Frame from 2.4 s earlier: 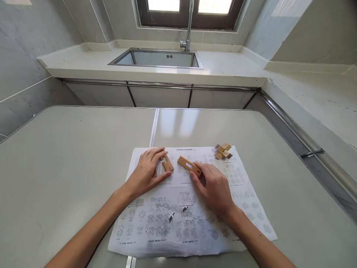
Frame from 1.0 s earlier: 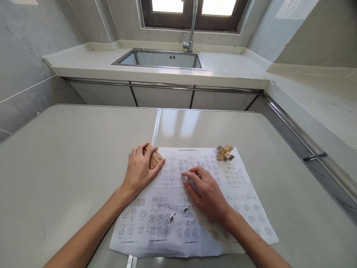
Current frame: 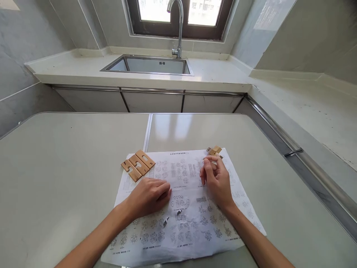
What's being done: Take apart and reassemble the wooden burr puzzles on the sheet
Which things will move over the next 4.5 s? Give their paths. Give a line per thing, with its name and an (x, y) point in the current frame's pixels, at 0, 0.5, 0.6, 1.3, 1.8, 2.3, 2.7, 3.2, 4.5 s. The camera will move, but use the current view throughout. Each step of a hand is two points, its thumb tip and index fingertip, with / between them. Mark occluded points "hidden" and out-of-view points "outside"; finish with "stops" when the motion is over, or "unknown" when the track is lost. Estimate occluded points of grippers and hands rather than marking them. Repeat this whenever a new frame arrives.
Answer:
light wooden burr puzzle of notched blocks: (214, 153) (215, 153) (215, 153) (210, 151) (195, 158) (171, 182) (170, 187) (169, 199) (170, 187)
left hand: (169, 189)/(160, 200) (169, 187)/(160, 198) (169, 187)/(159, 198) (168, 186)/(159, 198) (167, 188)/(159, 198) (182, 200)/(180, 181) (179, 206)/(173, 176) (170, 233)/(182, 191) (180, 201)/(177, 178)
right hand: (205, 160)/(203, 164) (213, 154)/(215, 153) (213, 154)/(215, 152) (210, 154)/(210, 152) (200, 161)/(199, 163) (185, 186)/(181, 187) (187, 177)/(180, 180) (172, 207)/(169, 214) (178, 186)/(177, 185)

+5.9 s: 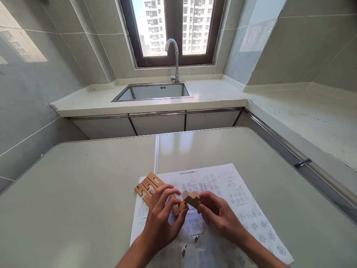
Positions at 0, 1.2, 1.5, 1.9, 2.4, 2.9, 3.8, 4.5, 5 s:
light wooden burr puzzle of notched blocks: (186, 203) (193, 204) (191, 208) (185, 208) (174, 208) (164, 207) stops
left hand: (181, 206)/(183, 208) (190, 209)/(186, 214) (190, 213)/(190, 204) (185, 215)/(192, 207) (173, 212)/(187, 193) (139, 171)/(130, 164) (139, 178)/(128, 186) (141, 174)/(125, 186) (136, 179)/(124, 187)
right hand: (197, 204)/(195, 204) (201, 209)/(207, 213) (200, 212)/(204, 216) (194, 217)/(193, 217) (195, 213)/(193, 217) (198, 211)/(207, 226) (200, 209)/(217, 224) (198, 209)/(215, 223) (197, 214)/(213, 230)

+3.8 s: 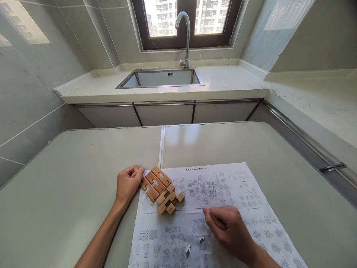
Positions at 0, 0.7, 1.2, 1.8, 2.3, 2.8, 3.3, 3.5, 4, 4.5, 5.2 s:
flat wooden piece with closed oval slot: (161, 176) (161, 176) (161, 176) (161, 176) (154, 173) hidden hidden hidden hidden (166, 171) (208, 205)
flat wooden piece with T-shaped slot: (155, 183) (155, 183) (155, 183) (155, 183) (149, 179) hidden hidden hidden hidden (164, 182) (210, 221)
flat wooden piece with open side notch: (149, 190) (149, 190) (149, 190) (149, 190) (144, 190) (142, 188) (141, 187) (141, 187) (139, 187) (163, 193) (210, 233)
left hand: (141, 171)/(130, 179) (144, 168)/(127, 179) (139, 173)/(126, 180) (135, 171)/(121, 181) (134, 170)/(117, 181) (134, 169)/(118, 181) (135, 169)/(118, 181) (134, 169)/(119, 180) (135, 169)/(120, 180) (137, 170)/(122, 180) (181, 203)/(186, 196)
right hand: (207, 210)/(225, 228) (205, 210)/(223, 227) (203, 215)/(221, 235) (177, 201)/(183, 208) (149, 191)/(153, 186) (152, 196)/(152, 192) (151, 191)/(149, 186) (148, 188)/(148, 183) (153, 191)/(148, 183) (173, 192)/(175, 189) (210, 227)/(219, 229)

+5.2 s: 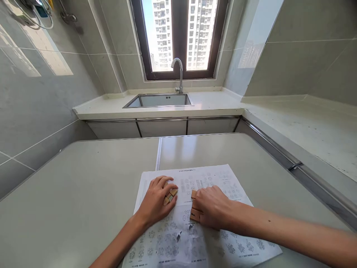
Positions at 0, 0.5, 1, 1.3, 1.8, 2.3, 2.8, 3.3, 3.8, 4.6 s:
flat wooden piece with closed oval slot: (195, 194) (194, 195) (201, 197) (201, 196) (202, 194) (205, 186) (205, 186) (204, 188) stops
flat wooden piece with open side notch: (196, 215) (195, 216) (202, 219) (202, 217) (203, 218) (195, 200) (189, 189) (190, 189) (191, 192) (191, 194)
light wooden burr puzzle of notched blocks: (170, 196) (156, 186) (151, 186) stops
left hand: (174, 196)/(178, 190) (161, 186)/(161, 179) (189, 208)/(191, 205) (195, 216)/(195, 210) (194, 222)/(191, 217) (192, 201)/(189, 210) (186, 191)/(188, 198) (189, 193)/(191, 200) (191, 196)/(194, 205) (189, 198)/(194, 203)
right hand: (197, 214)/(205, 215) (199, 213)/(200, 210) (212, 194)/(208, 190) (208, 199)/(205, 195) (207, 195)/(209, 197) (206, 186)/(210, 193) (206, 190)/(199, 184) (204, 196)/(198, 176) stops

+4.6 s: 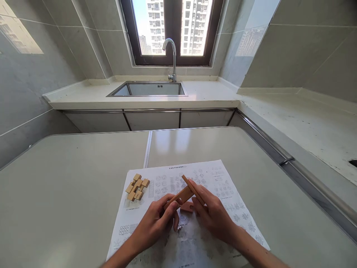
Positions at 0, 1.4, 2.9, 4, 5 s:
flat wooden piece with closed oval slot: (194, 191) (189, 193) (184, 196) (182, 196) (175, 188)
flat wooden piece with open side notch: (180, 198) (180, 198) (181, 200) (181, 197) (174, 191)
left hand: (178, 203)/(183, 207) (179, 202)/(180, 213) (180, 205)/(177, 218) (179, 204)/(176, 218) (173, 194)/(176, 202)
right hand: (196, 199)/(187, 179) (192, 203)/(186, 181) (185, 206)/(178, 189) (186, 206)/(179, 189) (185, 211)/(190, 206)

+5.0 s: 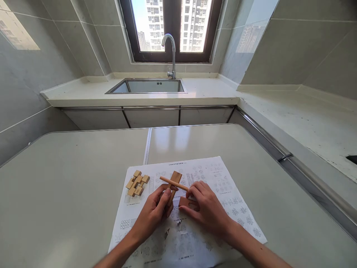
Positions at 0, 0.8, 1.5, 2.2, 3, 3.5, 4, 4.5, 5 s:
flat wooden piece with T-shaped slot: (186, 203) (187, 201) (191, 192) (196, 186) (193, 190) (189, 195) (192, 198) (191, 188) (190, 187)
left hand: (172, 189)/(176, 197) (172, 189)/(177, 197) (170, 188)/(173, 197) (170, 188)/(168, 201) (170, 188)/(176, 190) (173, 192)/(178, 198) (173, 194)/(179, 200) (175, 196)/(182, 194) (177, 196)/(183, 197)
right hand: (184, 206)/(189, 202) (182, 201)/(184, 204) (190, 189)/(193, 201) (195, 182)/(197, 194) (201, 177)/(197, 189) (194, 190)/(191, 198) (198, 183)/(193, 197) (198, 179)/(189, 191) (198, 179)/(187, 193)

